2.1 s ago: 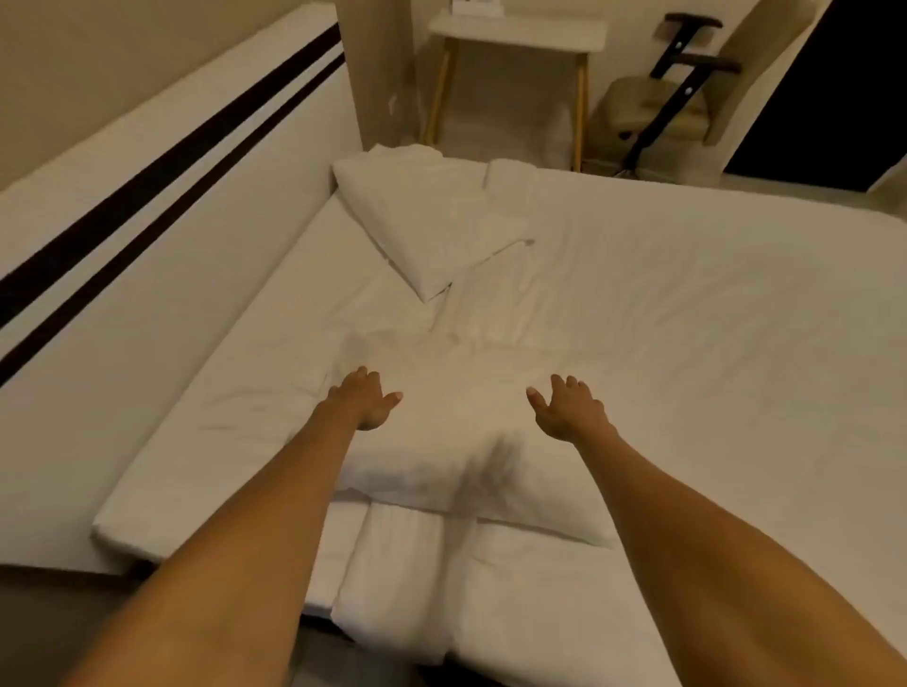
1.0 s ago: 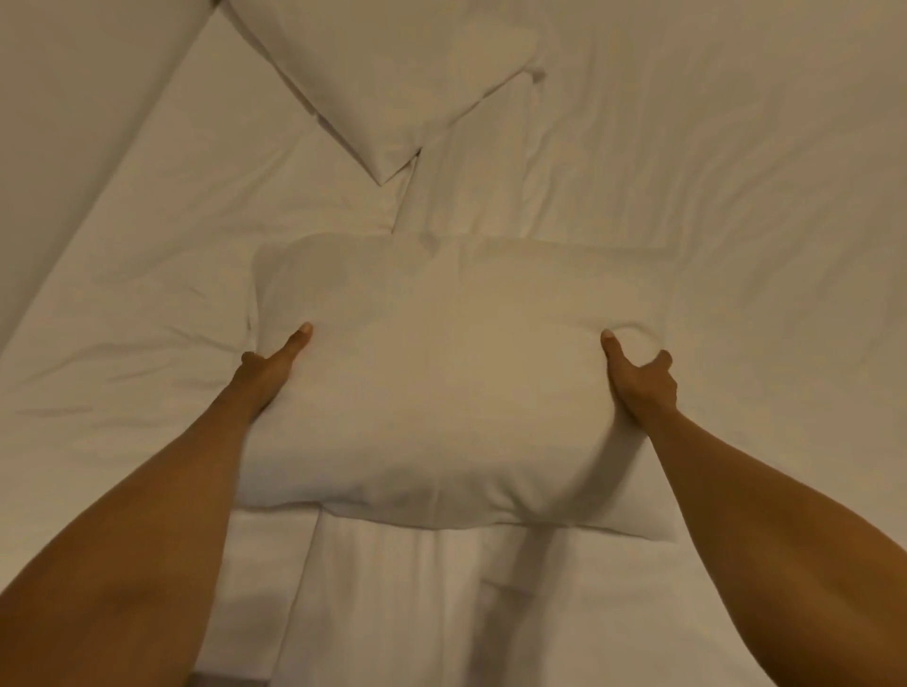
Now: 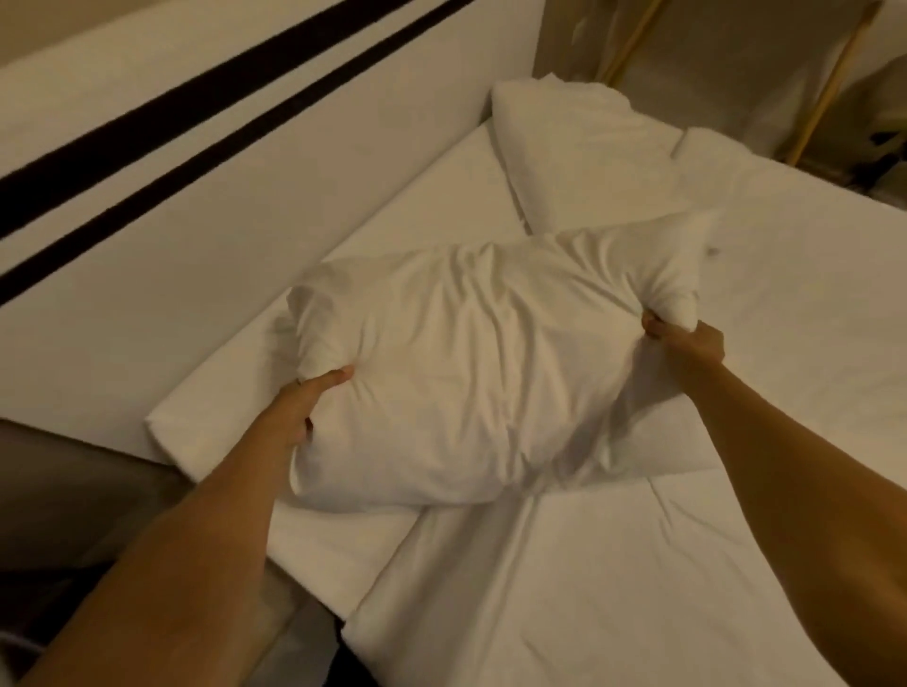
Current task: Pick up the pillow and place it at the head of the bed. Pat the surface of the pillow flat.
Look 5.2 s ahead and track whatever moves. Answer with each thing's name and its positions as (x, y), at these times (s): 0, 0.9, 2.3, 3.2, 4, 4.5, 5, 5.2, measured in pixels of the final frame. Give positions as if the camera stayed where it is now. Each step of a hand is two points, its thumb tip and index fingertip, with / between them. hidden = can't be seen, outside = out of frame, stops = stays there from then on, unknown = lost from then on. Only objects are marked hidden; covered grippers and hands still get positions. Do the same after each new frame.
white pillow: (489, 361) (327, 332) (333, 353) stops
left hand: (351, 364)/(333, 376) (229, 398)/(225, 401) (246, 341)/(213, 338) (320, 391)/(291, 383) (269, 346)/(237, 336) (200, 391)/(164, 401) (265, 256)/(237, 244) (252, 183)/(219, 167)
right hand: (642, 317)/(664, 329) (381, 204)/(409, 202) (324, 269)/(322, 251) (365, 301)/(362, 280) (351, 282)/(346, 262) (418, 248)/(433, 231) (418, 221)/(442, 199) (431, 158)/(463, 136)

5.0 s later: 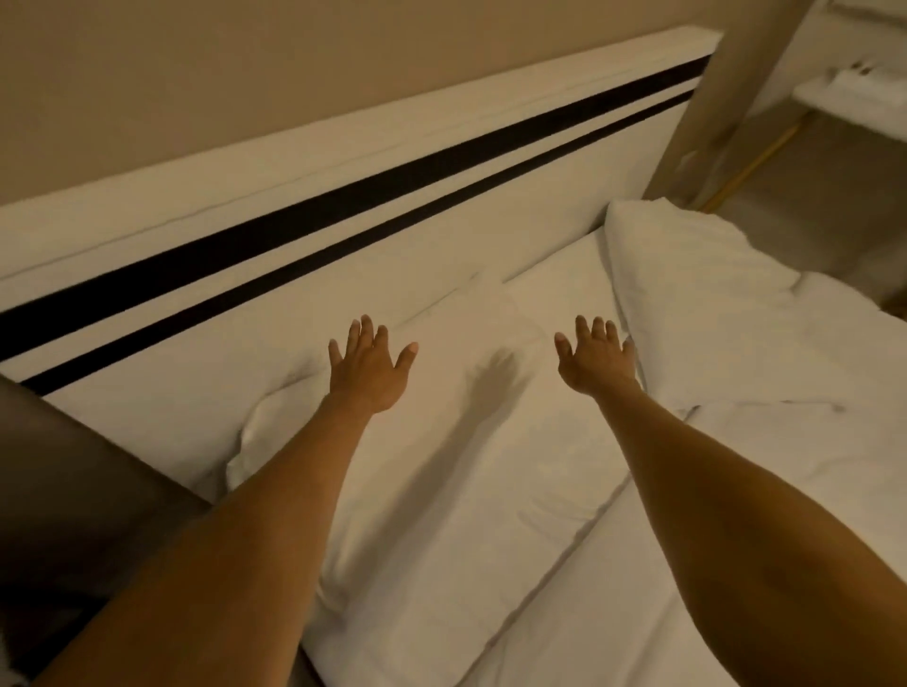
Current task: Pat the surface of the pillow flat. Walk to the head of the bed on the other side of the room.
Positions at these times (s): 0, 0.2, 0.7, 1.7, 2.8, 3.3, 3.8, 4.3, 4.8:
left hand: (411, 343)/(380, 323) (443, 287)/(405, 261) (664, 216)/(588, 141) unknown
right hand: (562, 335)/(585, 315) (616, 290)/(642, 271) outside unknown

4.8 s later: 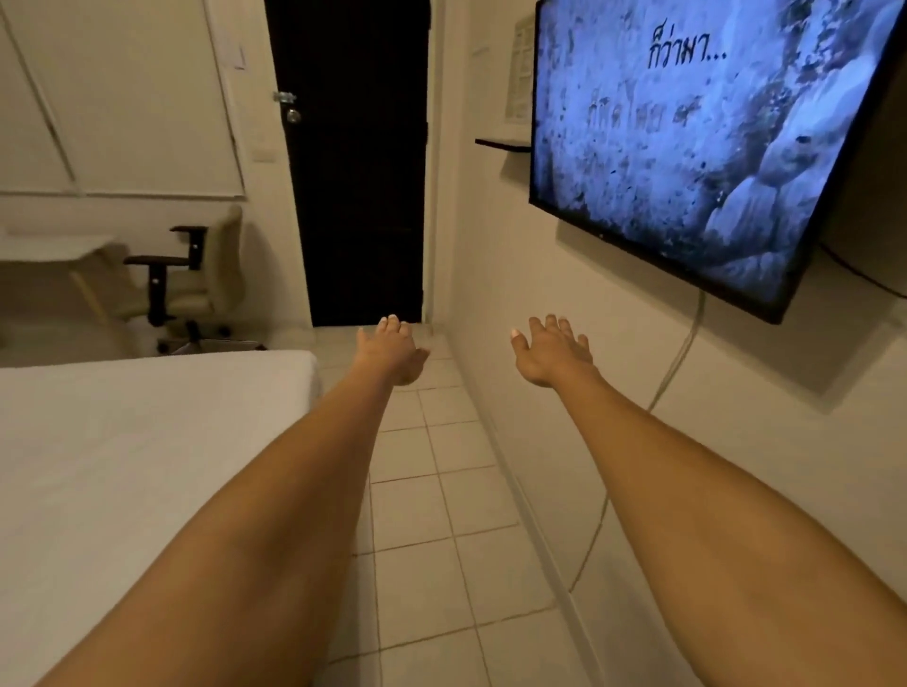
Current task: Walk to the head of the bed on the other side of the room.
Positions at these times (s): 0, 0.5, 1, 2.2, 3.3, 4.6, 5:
left hand: (425, 349)/(403, 320) (393, 299)/(368, 280) (376, 253)/(356, 240) (360, 204)/(346, 197) (300, 186)/(283, 182) (142, 192)/(118, 190) (93, 192)/(66, 191)
right hand: (516, 332)/(536, 318) (461, 282)/(471, 275) (430, 243)/(439, 238) (395, 200)/(400, 196) (326, 176)/(326, 175) (156, 177)/(148, 176) (101, 178)/(90, 177)

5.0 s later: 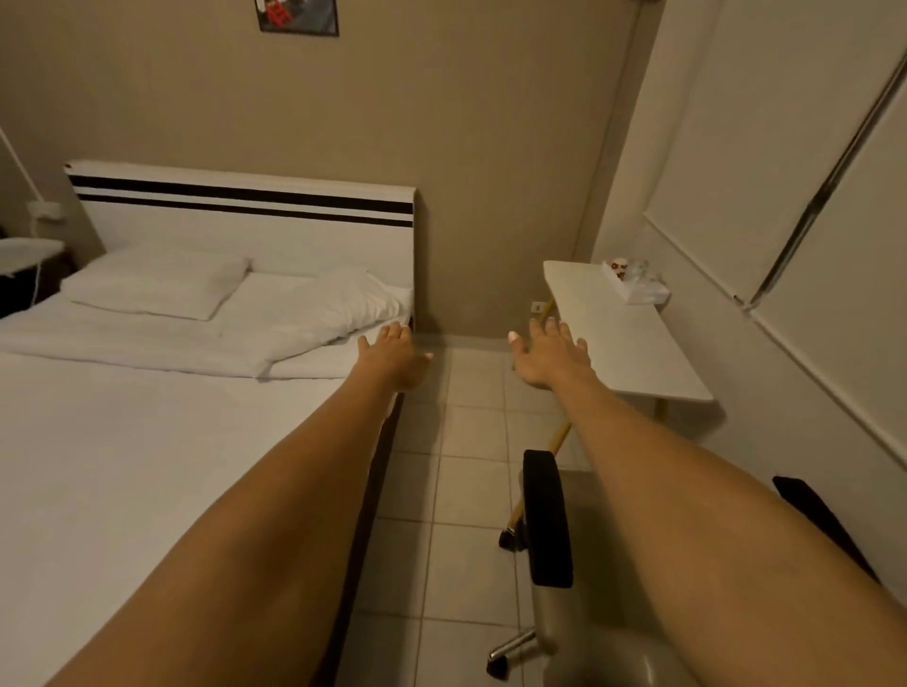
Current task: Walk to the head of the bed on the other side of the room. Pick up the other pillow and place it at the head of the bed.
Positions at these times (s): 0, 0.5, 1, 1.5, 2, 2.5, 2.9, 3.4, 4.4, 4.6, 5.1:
white pillow: (315, 314) (315, 314) (315, 314) (315, 314) (315, 314) (315, 314) (315, 314) (315, 314) (314, 286) (318, 274) (325, 279)
left hand: (429, 353)/(405, 323) (381, 291)/(361, 273) (357, 260)/(339, 248) (342, 234)/(321, 227) (316, 233)/(297, 230) (290, 251)/(271, 252) (276, 297)/(258, 302) (257, 323)/(235, 336) (261, 284)/(235, 300) (257, 272)/(231, 276) (271, 267)/(251, 268)
right hand: (515, 334)/(536, 318) (446, 270)/(464, 262) (419, 238)/(433, 233) (398, 211)/(407, 208) (366, 212)/(374, 210) (345, 233)/(351, 232) (344, 271)/(350, 272) (348, 288)/(364, 282) (362, 275)/(374, 282) (370, 272)/(382, 280) (379, 284)/(389, 292)

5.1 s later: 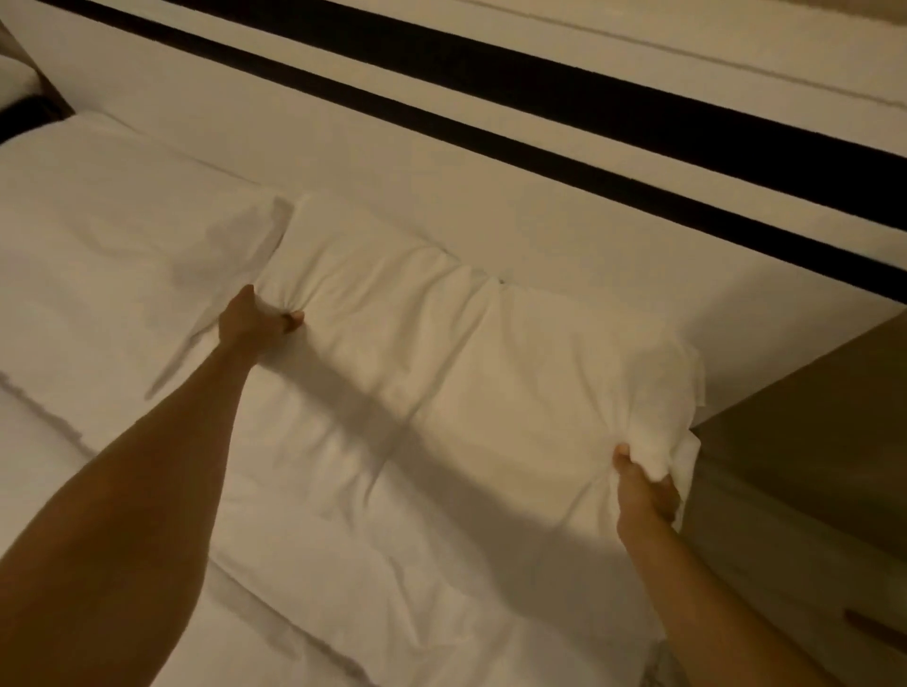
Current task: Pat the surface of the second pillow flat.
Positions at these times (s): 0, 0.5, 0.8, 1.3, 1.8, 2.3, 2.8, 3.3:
left hand: (302, 312)/(251, 295) (324, 353)/(302, 352) (333, 350)/(308, 337) (443, 346)/(436, 311) (307, 345)/(289, 320) (392, 417)/(392, 380) (279, 371)/(249, 346) (444, 325)/(440, 296)
right hand: (622, 445)/(642, 465) (608, 443)/(669, 455) (622, 439)/(679, 440) (511, 366)/(535, 337) (612, 413)/(648, 388) (488, 457)/(510, 426) (574, 456)/(621, 446) (514, 346)/(536, 320)

